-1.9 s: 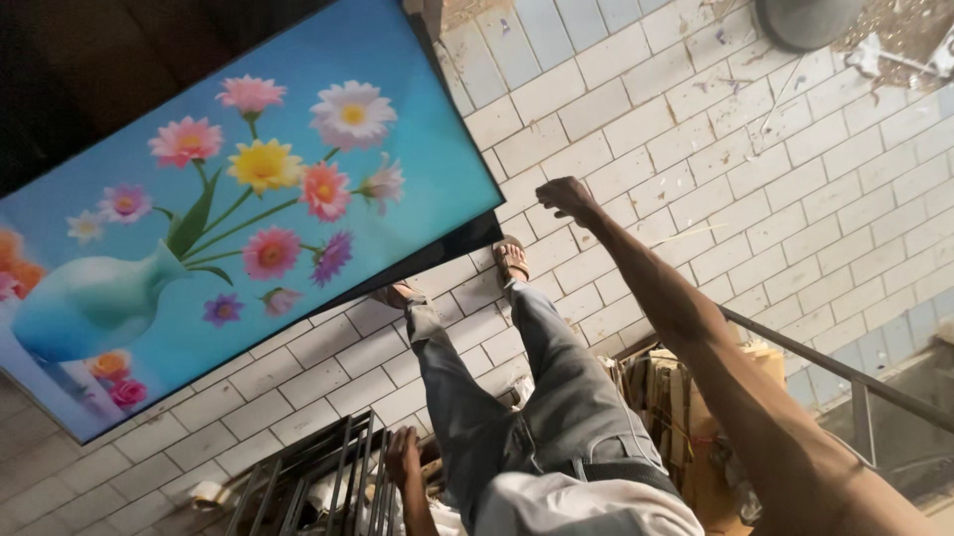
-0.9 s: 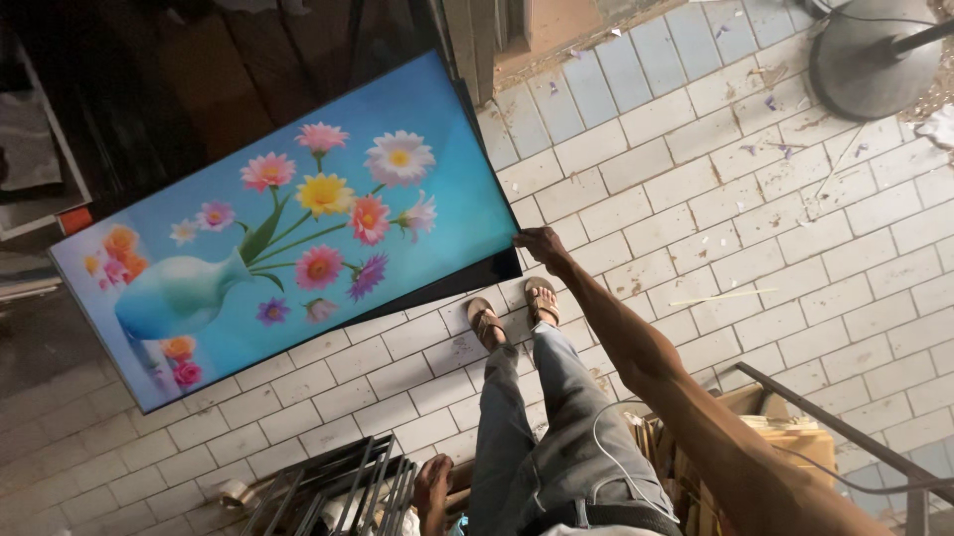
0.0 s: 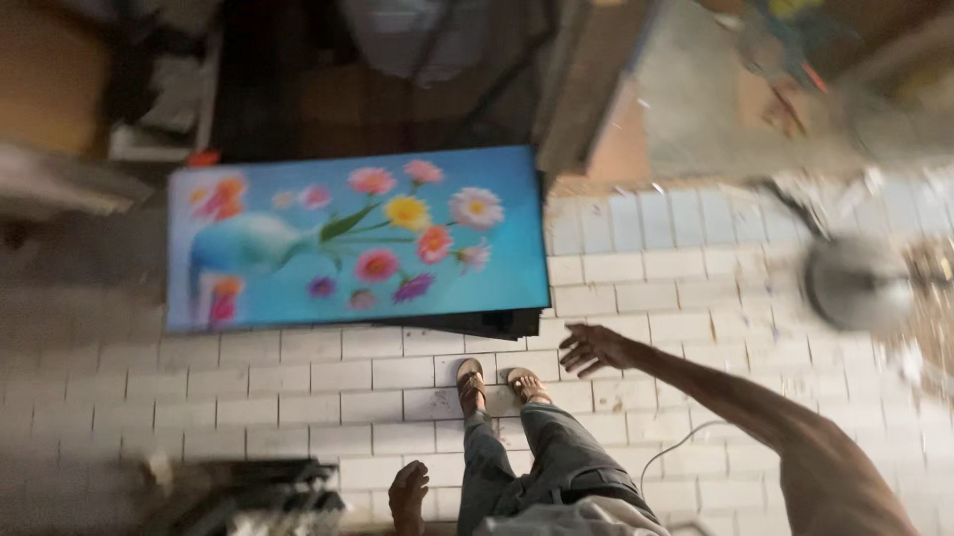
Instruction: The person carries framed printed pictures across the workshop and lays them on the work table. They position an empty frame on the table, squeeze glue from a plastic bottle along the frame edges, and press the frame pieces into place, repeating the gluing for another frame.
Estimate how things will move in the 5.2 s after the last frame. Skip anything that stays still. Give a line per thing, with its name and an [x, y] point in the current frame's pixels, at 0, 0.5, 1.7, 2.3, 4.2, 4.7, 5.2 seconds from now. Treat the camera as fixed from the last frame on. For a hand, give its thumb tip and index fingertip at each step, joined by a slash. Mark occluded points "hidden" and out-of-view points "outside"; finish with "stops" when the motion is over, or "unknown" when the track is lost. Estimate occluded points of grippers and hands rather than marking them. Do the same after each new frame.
left hand: [421, 452]/[422, 450] outside outside outside unknown
right hand: [567, 327]/[560, 346] [431, 423]/[431, 417] [262, 484]/[279, 470] [192, 534]/[216, 523] outside outside outside

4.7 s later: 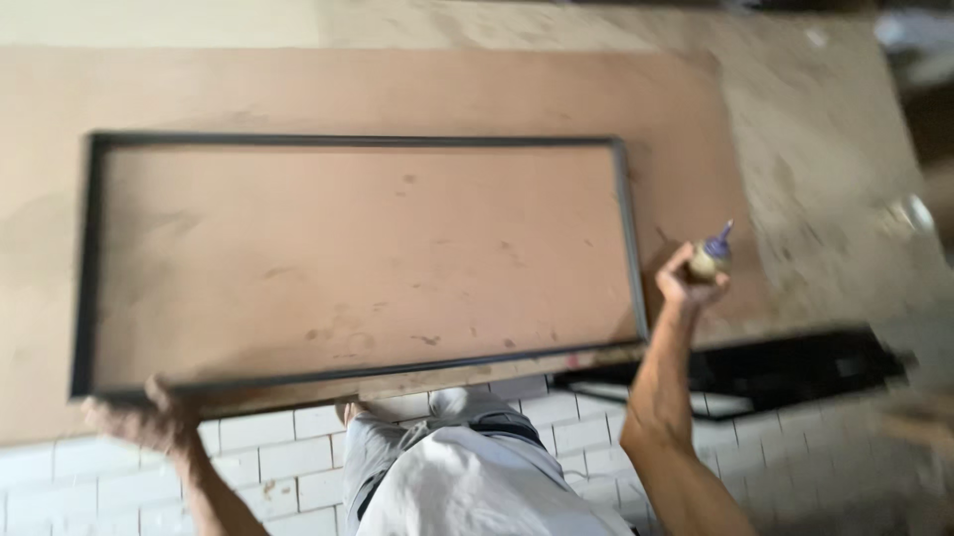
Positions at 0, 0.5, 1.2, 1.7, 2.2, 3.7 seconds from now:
empty black rectangular frame: [365, 261] [376, 262] [288, 271] [278, 276] [289, 265] [383, 252]
plastic glue bottle with blue nozzle: [708, 259] [449, 180] [155, 277] [153, 305] [144, 245] [355, 120]
left hand: [146, 360]/[59, 385] [162, 349]/[49, 380] [198, 352]/[94, 388] [212, 359]/[114, 390] [214, 364]/[122, 393] [193, 372]/[97, 398]
right hand: [731, 255]/[711, 236] [461, 197]/[466, 194] [177, 282]/[177, 272] [176, 319]/[165, 278] [164, 259]/[160, 233] [346, 132]/[365, 101]

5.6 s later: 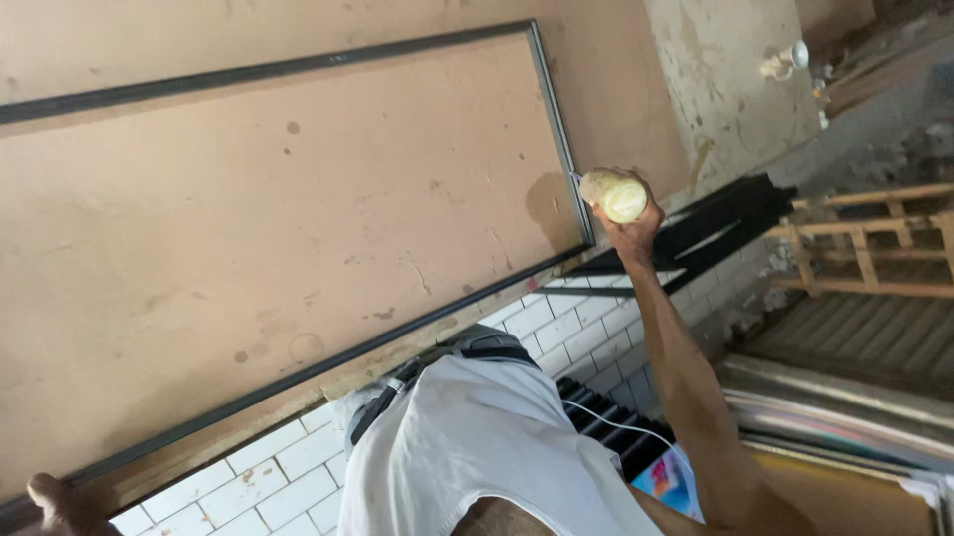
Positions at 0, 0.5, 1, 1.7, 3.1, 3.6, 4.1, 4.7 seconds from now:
empty black rectangular frame: hidden hidden hidden outside hidden [329, 232] [329, 232] hidden
plastic glue bottle with blue nozzle: [613, 194] [629, 249] [491, 239] outside [531, 203] [626, 159] [627, 168] hidden
right hand: [593, 203]/[618, 172] [611, 260]/[629, 228] [500, 258]/[492, 227] [3, 423]/outside [527, 199]/[522, 194] [637, 161]/[573, 138] [544, 378]/[532, 379] outside

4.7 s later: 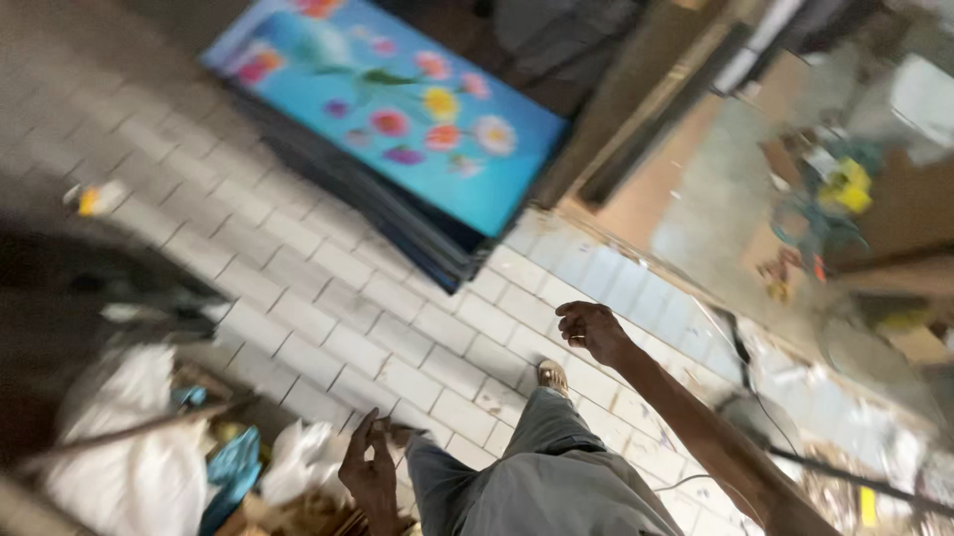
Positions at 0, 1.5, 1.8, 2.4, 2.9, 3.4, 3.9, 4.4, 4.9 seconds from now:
blue print of white horses: hidden [724, 54] [720, 50] [717, 51] [715, 55] [706, 63] [717, 56] [757, 78] [777, 89]
left hand: [375, 427]/[370, 413] [702, 113]/[693, 84] [702, 105]/[692, 80] [707, 97]/[700, 63] [696, 91]/[684, 81] [673, 103]/[661, 101] [666, 102]/[660, 116] [736, 140]/[725, 138] [802, 147]/[801, 136]
right hand: [571, 311]/[564, 315] [776, 20]/[757, 19] outside [744, 7]/outside outside outside [746, 9]/outside [800, 16]/[778, 25] [803, 93]/[791, 98]

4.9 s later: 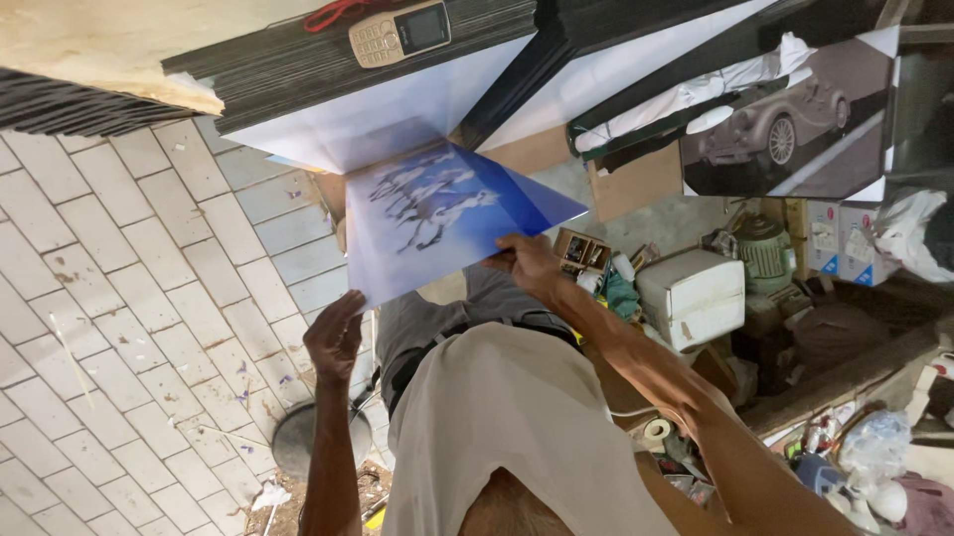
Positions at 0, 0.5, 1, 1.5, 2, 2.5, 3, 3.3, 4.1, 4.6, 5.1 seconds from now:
blue print of white horses: [440, 216] [501, 238] [587, 192] [616, 135] [612, 114] [611, 82] [619, 48] stops
left hand: [362, 307]/[360, 296] [436, 329]/[443, 319] [538, 260]/[542, 247] [584, 178]/[590, 169] [570, 138]/[577, 131] [527, 113]/[521, 95] [569, 104]/[551, 67] [428, 124]/[399, 109] [257, 125]/[243, 123] [252, 105]/[251, 138] [258, 102]/[251, 136]
right hand: [498, 239]/[493, 233] [589, 260]/[587, 252] [678, 196]/[675, 189] [731, 110]/[733, 101] [717, 72]/[712, 72] [709, 32]/[702, 38] [664, 77]/[665, 71] [560, 94]/[564, 62] [517, 79]/[534, 14] [512, 77]/[526, 13] [512, 79]/[523, 18]

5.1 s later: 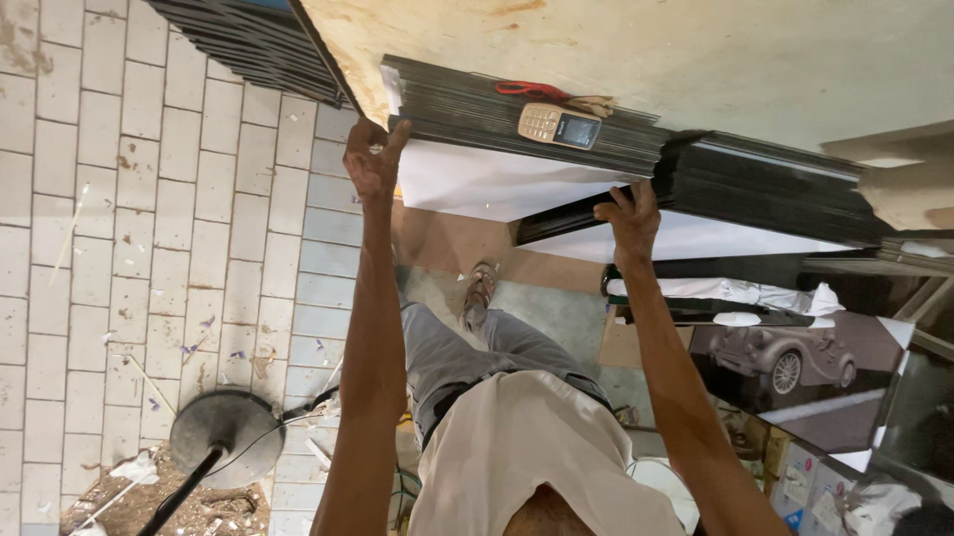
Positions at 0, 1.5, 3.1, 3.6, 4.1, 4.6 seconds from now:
dark print of ornate lanterns: [495, 182] [488, 267] [25, 189] outside outside outside
left hand: [407, 126]/[385, 145] [322, 303]/[320, 295] [77, 242]/[87, 237] outside outside outside
right hand: [599, 209]/[629, 172] [510, 295]/[508, 297] [48, 232]/[122, 253] [342, 58]/[347, 53] outside outside

